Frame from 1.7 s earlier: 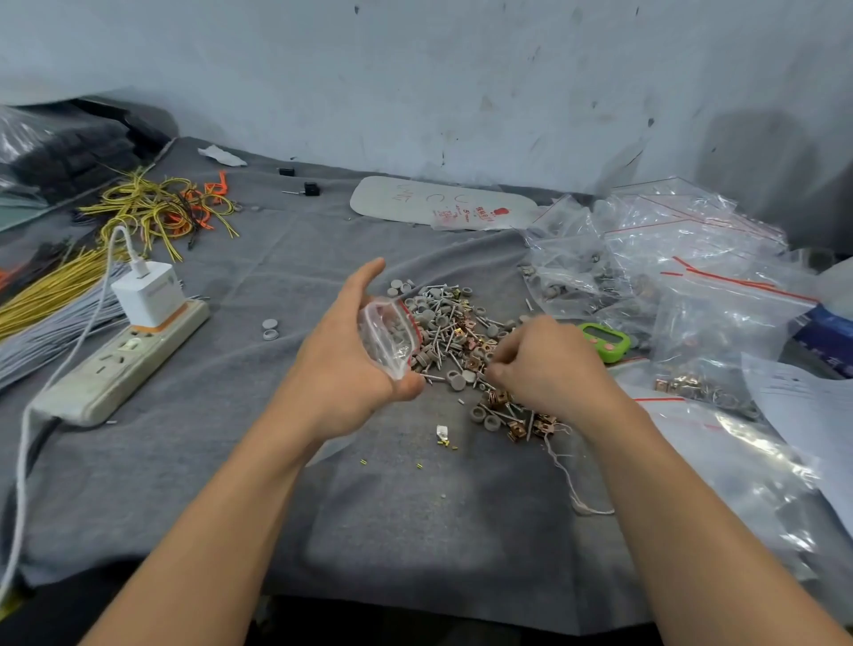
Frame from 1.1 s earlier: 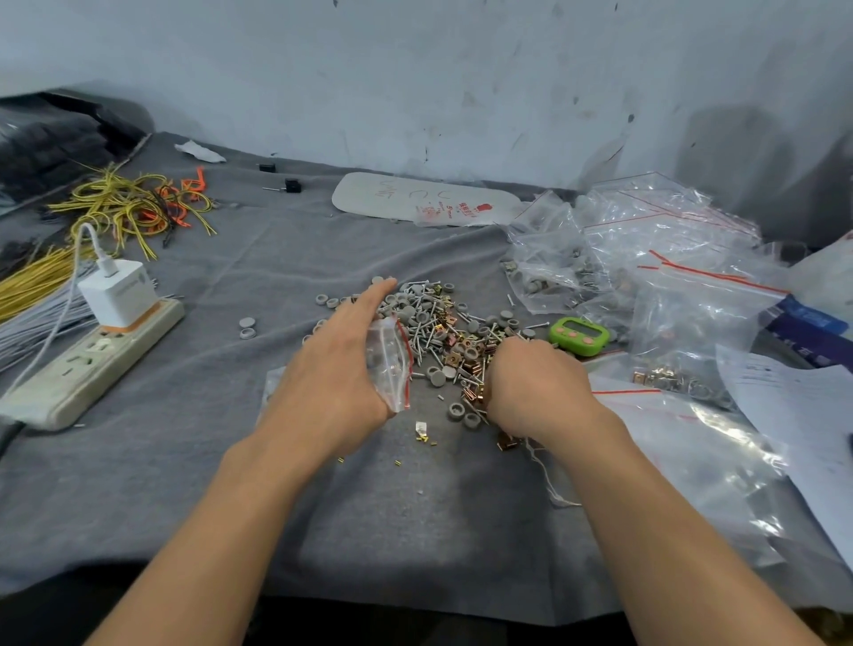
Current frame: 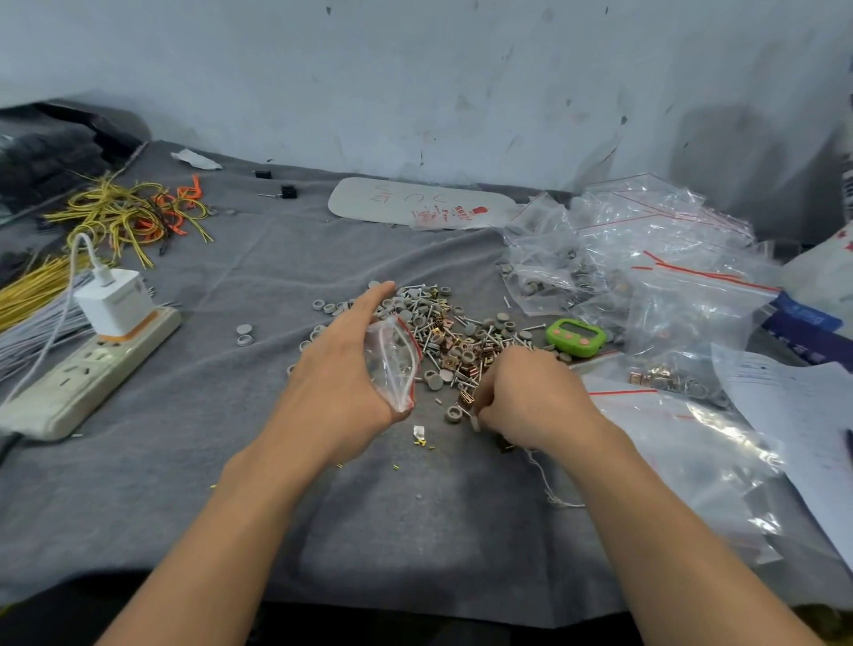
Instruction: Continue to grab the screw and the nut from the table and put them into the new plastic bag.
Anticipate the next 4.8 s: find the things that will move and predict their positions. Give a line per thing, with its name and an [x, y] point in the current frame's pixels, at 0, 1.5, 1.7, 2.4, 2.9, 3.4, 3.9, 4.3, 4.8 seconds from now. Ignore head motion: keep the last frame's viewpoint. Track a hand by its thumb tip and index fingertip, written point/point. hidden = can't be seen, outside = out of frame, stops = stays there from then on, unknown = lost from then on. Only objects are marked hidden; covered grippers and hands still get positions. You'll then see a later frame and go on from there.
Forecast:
small clear zip bag with red seal: [391, 364] [386, 359] [393, 364] [397, 367] [398, 369] [404, 371] stops
left hand: [412, 402]/[395, 283] [407, 396]/[389, 279] [411, 400]/[397, 282] [415, 404]/[404, 284] [415, 404]/[406, 283] [421, 405]/[412, 285] [419, 405]/[411, 283] [415, 409]/[409, 283] [421, 416]/[412, 285]
right hand: [474, 417]/[473, 405] [485, 404]/[497, 402] [474, 357]/[480, 363] [476, 353]/[482, 360] [512, 408]/[528, 393] [470, 362]/[476, 372] [452, 341]/[451, 351] [514, 390]/[510, 379] [517, 397]/[527, 388]

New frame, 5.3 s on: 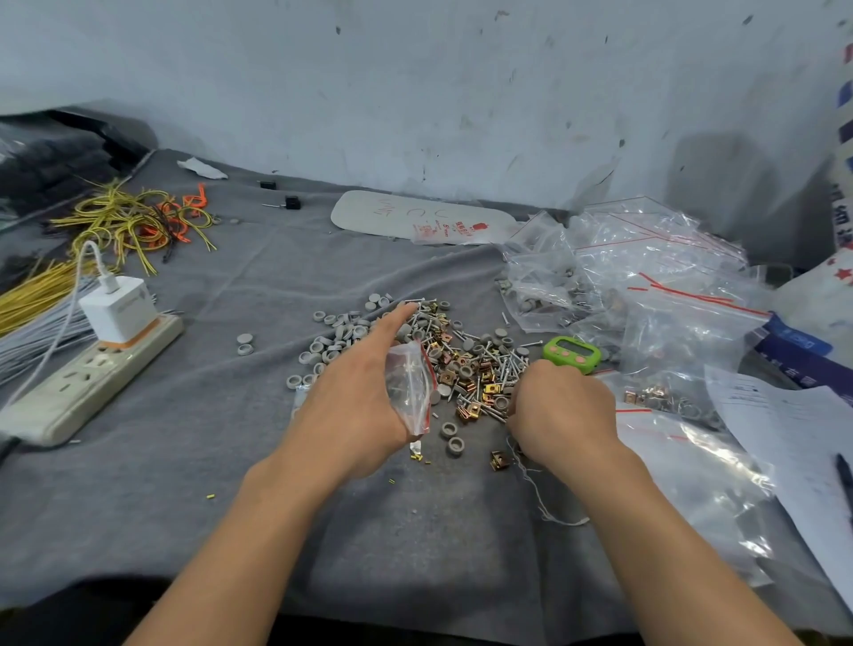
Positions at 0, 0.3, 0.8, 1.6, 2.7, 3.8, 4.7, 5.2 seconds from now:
small clear zip bag with red seal: [408, 388] [411, 388] [406, 385] [407, 384] [325, 342] [269, 397] stops
left hand: [421, 425]/[413, 300] [423, 426]/[417, 302] [414, 424]/[412, 303] [428, 418]/[417, 293] [355, 301]/[289, 246] [432, 428]/[424, 292] [414, 398]/[406, 333] [434, 412]/[449, 391]
right hand: [525, 409]/[523, 404] [506, 401]/[521, 400] [524, 419]/[534, 423] [413, 368]/[409, 388] [465, 393]/[455, 397] [471, 342]/[461, 345] [456, 386]/[426, 375] [488, 374]/[452, 365]

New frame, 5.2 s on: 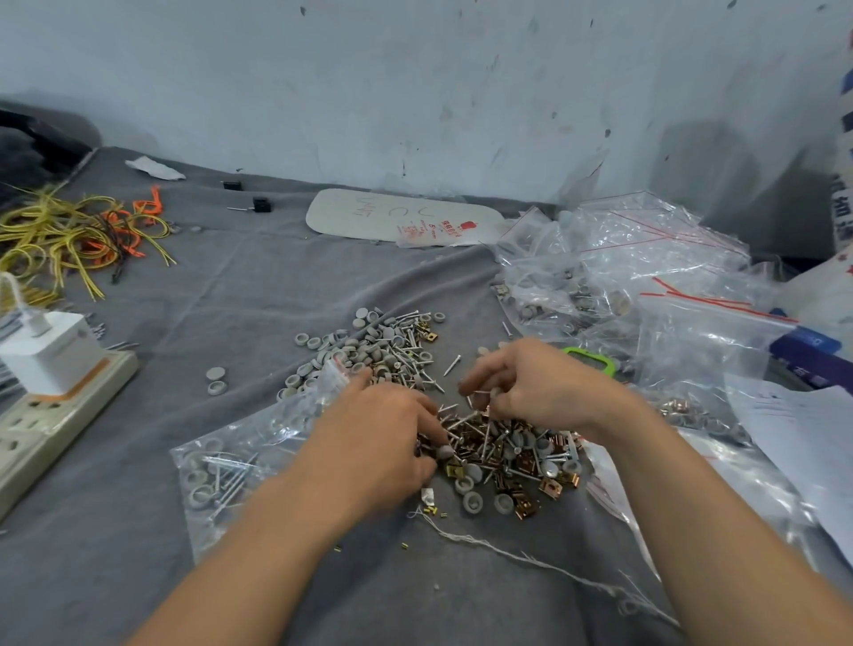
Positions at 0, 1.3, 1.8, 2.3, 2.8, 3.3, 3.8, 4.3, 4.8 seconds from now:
small clear zip bag with red seal: [253, 449] [253, 449] [365, 449] [240, 470] stops
copper square clip nut: hidden hidden hidden [450, 394] [437, 381] [437, 381] [428, 397] [424, 415] [428, 395]
left hand: [444, 451]/[459, 424] [409, 396]/[436, 377] [350, 377]/[372, 352] [392, 384]/[404, 362] [449, 383]/[456, 353] [453, 379]/[459, 348] [439, 398]/[444, 379] [427, 425]/[429, 422] [428, 407]/[438, 404]
right hand: [500, 401]/[459, 392] [489, 398]/[478, 401] [456, 416]/[434, 414] [449, 374]/[445, 400] [442, 383]/[432, 390] [444, 379]/[440, 397] [437, 380]/[430, 399] [438, 410]/[433, 431] [436, 391]/[431, 411]

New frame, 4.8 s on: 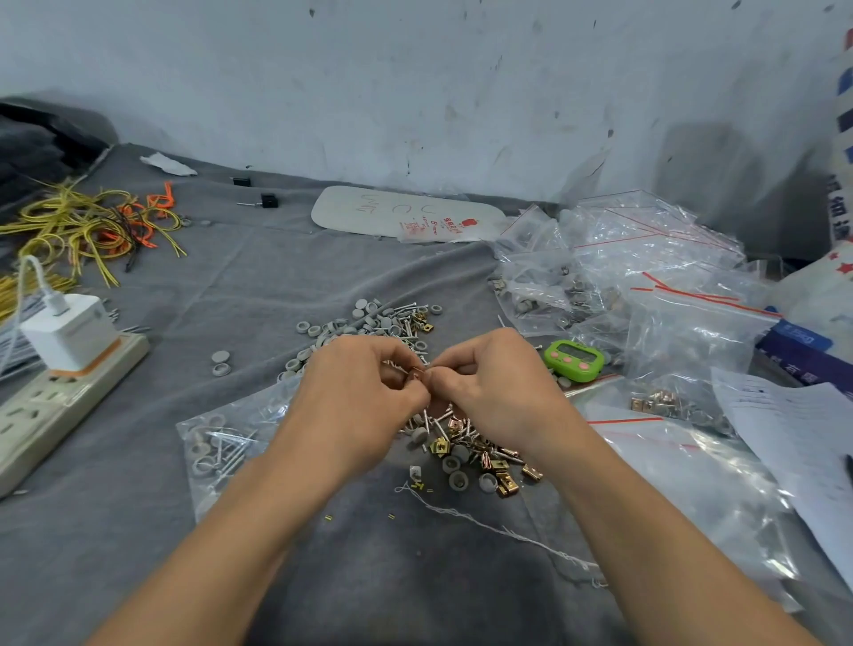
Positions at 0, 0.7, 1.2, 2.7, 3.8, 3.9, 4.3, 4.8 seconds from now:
copper square clip nut: [417, 377] [429, 384] [436, 361] [426, 423] [419, 412] [416, 405] [418, 412] [425, 377]
left hand: [418, 388]/[426, 385] [429, 391]/[435, 377] [441, 373]/[454, 359] [453, 449]/[422, 434] [452, 430]/[415, 420] [447, 424]/[411, 416] [433, 431]/[401, 426] [435, 391]/[444, 361]
right hand: [425, 374]/[419, 392] [429, 392]/[427, 382] [439, 380]/[447, 376] [424, 437]/[429, 423] [420, 417]/[427, 414] [417, 416]/[418, 403] [416, 437]/[410, 418] [430, 371]/[421, 395]

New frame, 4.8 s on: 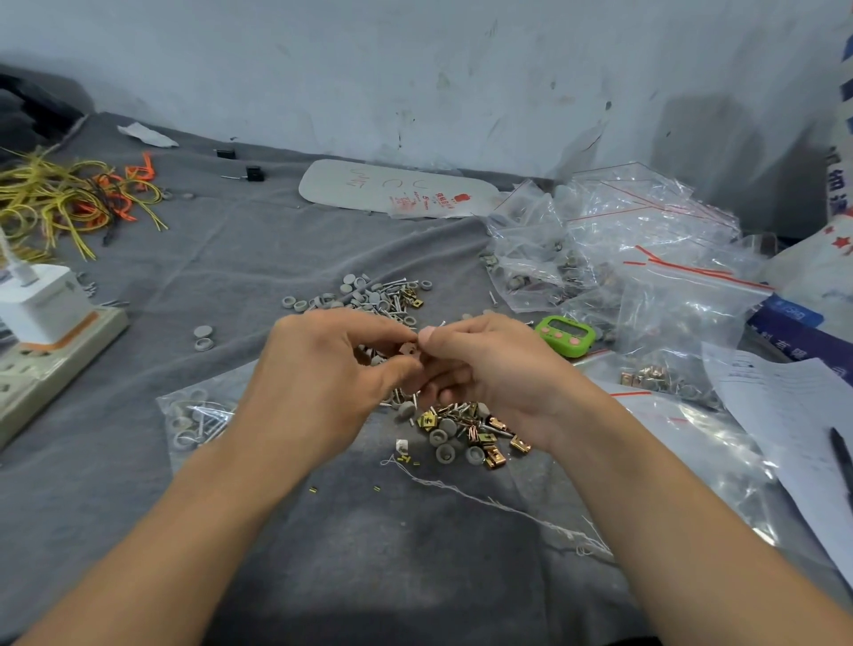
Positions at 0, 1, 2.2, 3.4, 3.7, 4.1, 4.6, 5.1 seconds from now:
small clear zip bag with red seal: [204, 412] [202, 409] [327, 364] [344, 348] [370, 362] [283, 368] [192, 291] [287, 293]
copper square clip nut: [409, 349] [363, 382] hidden hidden hidden hidden hidden hidden
left hand: [420, 363]/[429, 331] [357, 379]/[378, 372] [331, 398]/[322, 274] [358, 386]/[347, 250] [403, 420]/[383, 267] [345, 319]/[339, 285] [117, 204]/[238, 219] [315, 325]/[258, 209]
right hand: [416, 343]/[406, 367] [463, 396]/[439, 390] [403, 390]/[390, 385] [403, 349]/[405, 334] [374, 359]/[358, 351] [424, 321]/[408, 314] [419, 332]/[408, 308] [415, 306]/[392, 280]

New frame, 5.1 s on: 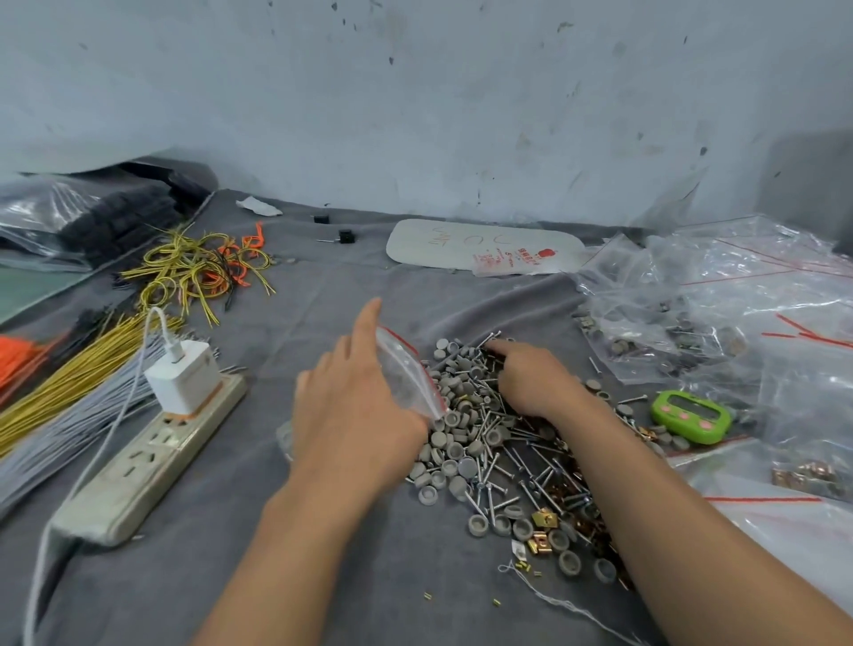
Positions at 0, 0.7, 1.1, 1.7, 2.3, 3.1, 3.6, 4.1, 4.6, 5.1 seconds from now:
small clear zip bag with red seal: [403, 376] [387, 376] [422, 386] [484, 428] [437, 375] [478, 407] [504, 437] [480, 404] [484, 410] [487, 413]
small copper nut: hidden hidden hidden hidden hidden [550, 396] [520, 411] hidden hidden hidden
left hand: [425, 405]/[376, 291] [399, 406]/[359, 301] [422, 416]/[400, 308] [509, 482]/[498, 334] [482, 403]/[433, 318] [510, 468]/[479, 337] [539, 510]/[521, 350] [512, 448]/[484, 329] [515, 451]/[488, 335] [517, 456]/[493, 337]
right hand: [511, 375]/[484, 345] [543, 439]/[539, 450] [573, 409]/[557, 388] [487, 426]/[484, 416] [510, 413]/[484, 405] [545, 404]/[549, 400] [522, 424]/[523, 405] [582, 381]/[583, 374] [662, 437]/[626, 422] [662, 418]/[641, 421]

